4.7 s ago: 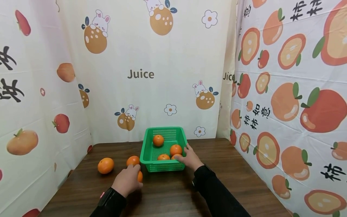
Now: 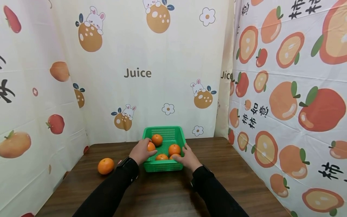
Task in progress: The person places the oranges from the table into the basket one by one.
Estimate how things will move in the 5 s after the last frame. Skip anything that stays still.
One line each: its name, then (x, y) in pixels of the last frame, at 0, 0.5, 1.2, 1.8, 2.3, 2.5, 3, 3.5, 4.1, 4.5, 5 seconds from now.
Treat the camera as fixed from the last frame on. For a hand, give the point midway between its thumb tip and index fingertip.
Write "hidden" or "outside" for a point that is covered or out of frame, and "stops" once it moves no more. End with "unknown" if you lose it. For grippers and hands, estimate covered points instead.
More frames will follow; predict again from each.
left hand: (154, 148) (155, 149) (158, 151) (159, 152) (159, 153) (159, 153) (160, 154) (159, 153) stops

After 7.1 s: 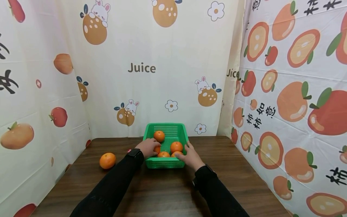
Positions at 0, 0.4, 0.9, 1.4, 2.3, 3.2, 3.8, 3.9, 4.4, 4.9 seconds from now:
left hand: (159, 152) (159, 153) (158, 153) (159, 153) (158, 154) (158, 153) (158, 151) (157, 151) (153, 151) (139, 143)

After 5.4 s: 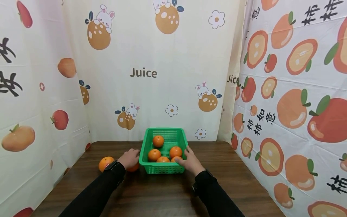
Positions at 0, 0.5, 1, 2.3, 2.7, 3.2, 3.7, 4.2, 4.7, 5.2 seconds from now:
orange: (132, 165) (134, 165) (135, 165) (136, 170) (134, 170) (133, 165) (131, 159) (133, 154) (136, 150) (140, 147)
left hand: (139, 156) (140, 166) (140, 170) (138, 175) (136, 174) (135, 169) (134, 163) (135, 158) (138, 153) (143, 150)

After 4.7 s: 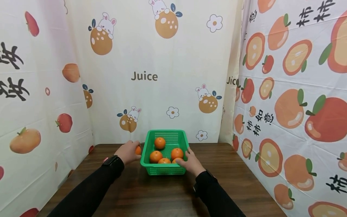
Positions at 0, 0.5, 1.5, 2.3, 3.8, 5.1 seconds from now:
orange: (137, 151) (141, 148) (153, 141) (155, 139) (156, 142) (157, 144)
left hand: (140, 154) (144, 151) (157, 144) (157, 140) (157, 143) (160, 147)

